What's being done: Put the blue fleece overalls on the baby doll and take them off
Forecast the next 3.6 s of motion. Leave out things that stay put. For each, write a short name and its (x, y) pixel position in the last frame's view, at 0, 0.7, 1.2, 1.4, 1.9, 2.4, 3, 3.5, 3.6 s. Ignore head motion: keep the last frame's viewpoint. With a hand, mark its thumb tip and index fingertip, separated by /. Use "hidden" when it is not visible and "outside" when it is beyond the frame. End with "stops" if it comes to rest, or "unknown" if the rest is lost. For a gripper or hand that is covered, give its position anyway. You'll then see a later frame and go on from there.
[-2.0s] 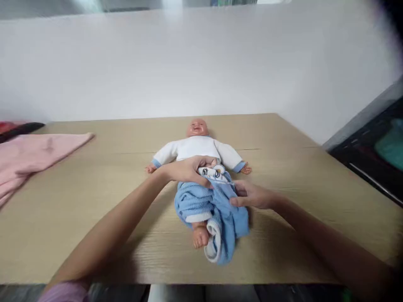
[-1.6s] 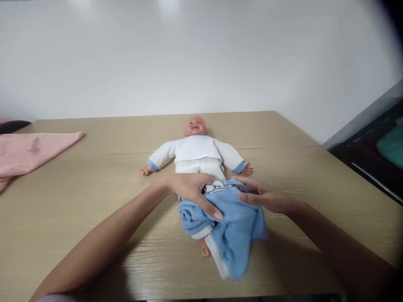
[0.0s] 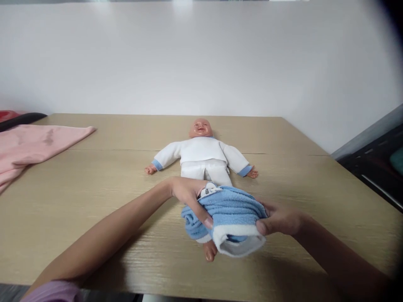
blue fleece overalls: (227, 216) (236, 223) (242, 236) (239, 233) (229, 222) (228, 213) (215, 209) (211, 196) (211, 197)
left hand: (203, 241)/(211, 227) (232, 220)/(234, 204) (232, 231)/(229, 205) (227, 233)/(227, 205) (221, 222)/(227, 197) (225, 222)/(218, 211) (196, 211)/(194, 197) (190, 188)/(188, 185) (189, 190)/(188, 189)
right hand: (256, 232)/(224, 215) (243, 220)/(242, 204) (252, 241)/(249, 234) (247, 239)/(244, 224) (237, 229)/(237, 210) (245, 220)/(240, 205) (241, 200)/(239, 197) (227, 178)/(225, 179) (229, 179)/(226, 179)

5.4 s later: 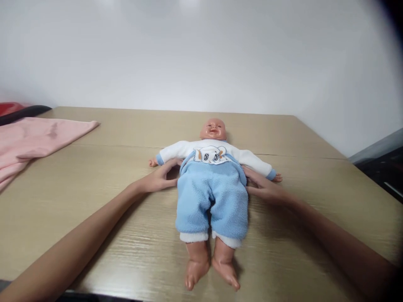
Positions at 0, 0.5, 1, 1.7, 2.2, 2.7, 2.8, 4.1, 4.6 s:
left hand: (184, 180)/(186, 171) (187, 162)/(187, 160) (178, 165)/(185, 163) (188, 165)/(186, 170) (186, 158)/(188, 160) (184, 165)/(187, 166) (184, 173)/(186, 169) (181, 162)/(182, 168) (181, 156)/(182, 159)
right hand: (238, 187)/(232, 173) (238, 170)/(228, 173) (242, 172)/(237, 168) (235, 171)/(239, 180) (239, 165)/(234, 161) (238, 166)/(238, 168) (238, 172)/(240, 174) (244, 173)/(244, 173) (224, 144)/(225, 146)

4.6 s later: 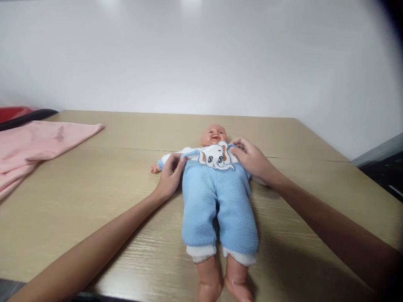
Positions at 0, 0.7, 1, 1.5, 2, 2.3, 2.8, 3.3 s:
left hand: (186, 158)/(187, 161) (182, 164)/(183, 163) (174, 169)/(177, 163) (177, 148)/(178, 154) (194, 147)/(190, 150) (200, 143)/(198, 146) (201, 146)/(201, 151) (243, 159)/(240, 155)
right hand: (228, 147)/(229, 148) (183, 149)/(175, 144) (194, 151)/(181, 148) (195, 153)/(200, 154) (201, 148)/(205, 149) (207, 145)/(210, 147) (225, 150)/(228, 152) (266, 185)/(268, 174)

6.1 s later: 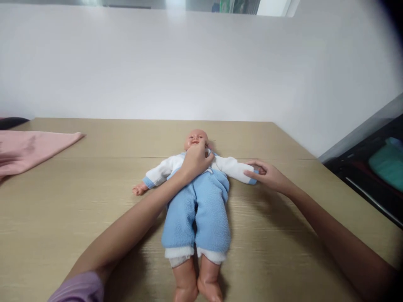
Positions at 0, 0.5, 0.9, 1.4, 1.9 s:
left hand: (212, 153)/(211, 150) (173, 170)/(175, 167) (173, 174)/(174, 180) (170, 166)/(170, 165) (229, 175)/(234, 157)
right hand: (244, 172)/(243, 168) (225, 183)/(222, 177) (227, 174)/(228, 177) (235, 175)/(235, 169) (242, 175)/(245, 159)

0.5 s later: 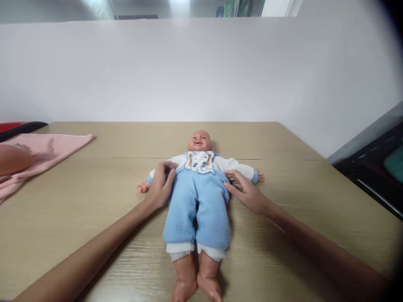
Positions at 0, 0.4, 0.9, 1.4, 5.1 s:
blue fleece overalls: (198, 202) (200, 201) (200, 197) (201, 201) (180, 187)
baby doll in white outfit: (200, 184) (200, 183) (200, 180) (202, 183) (185, 171)
left hand: (175, 169)/(177, 166) (175, 173)/(177, 179) (173, 165)/(173, 164) (230, 175)/(236, 157) (184, 128)/(188, 131)
right hand: (225, 182)/(224, 176) (228, 174)/(230, 177) (237, 174)/(237, 168) (243, 174)/(247, 159) (234, 185)/(232, 182)

